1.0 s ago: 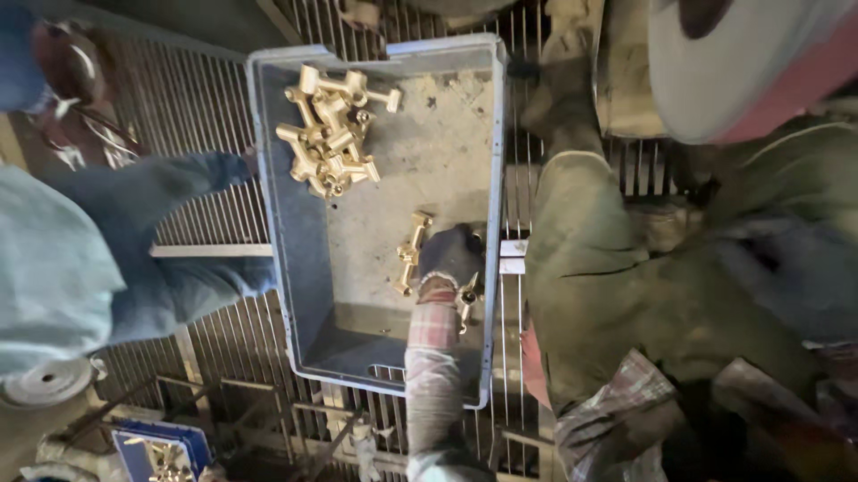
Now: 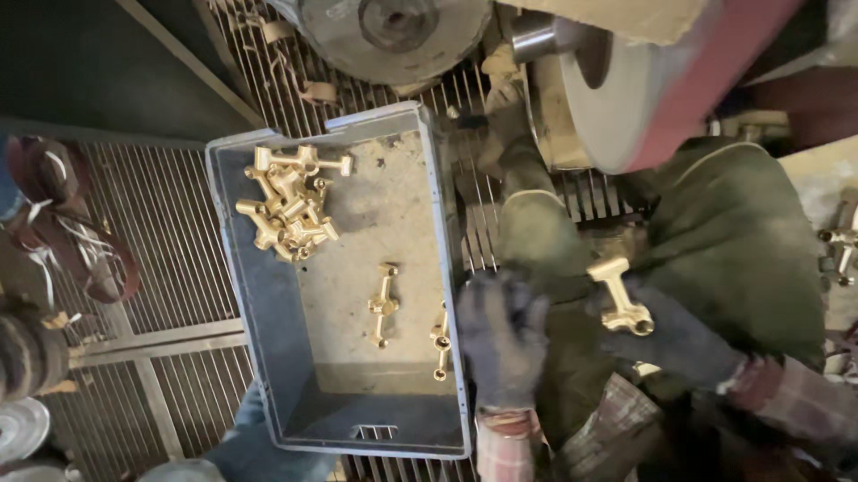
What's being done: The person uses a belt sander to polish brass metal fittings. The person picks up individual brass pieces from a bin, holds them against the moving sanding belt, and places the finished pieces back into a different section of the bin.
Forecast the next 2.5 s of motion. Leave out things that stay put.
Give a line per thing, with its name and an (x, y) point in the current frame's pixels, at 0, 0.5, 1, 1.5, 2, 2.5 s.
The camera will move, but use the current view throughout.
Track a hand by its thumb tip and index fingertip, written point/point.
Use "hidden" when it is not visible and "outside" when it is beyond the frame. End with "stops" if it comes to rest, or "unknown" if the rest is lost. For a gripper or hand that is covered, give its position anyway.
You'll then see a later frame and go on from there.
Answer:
brass fitting with T-shaped ends: (625, 313) (619, 270) (592, 207) (604, 211) (606, 201) (600, 212)
left hand: (540, 292)/(509, 271) (603, 245)/(603, 217) (571, 175)/(573, 168) (587, 176)/(584, 168) (587, 177)/(593, 167) (582, 183)/(573, 171)
right hand: (600, 370)/(583, 306) (600, 305)/(590, 259) (581, 230)/(571, 200) (593, 235)/(575, 201) (591, 209)/(581, 181) (587, 238)/(575, 208)

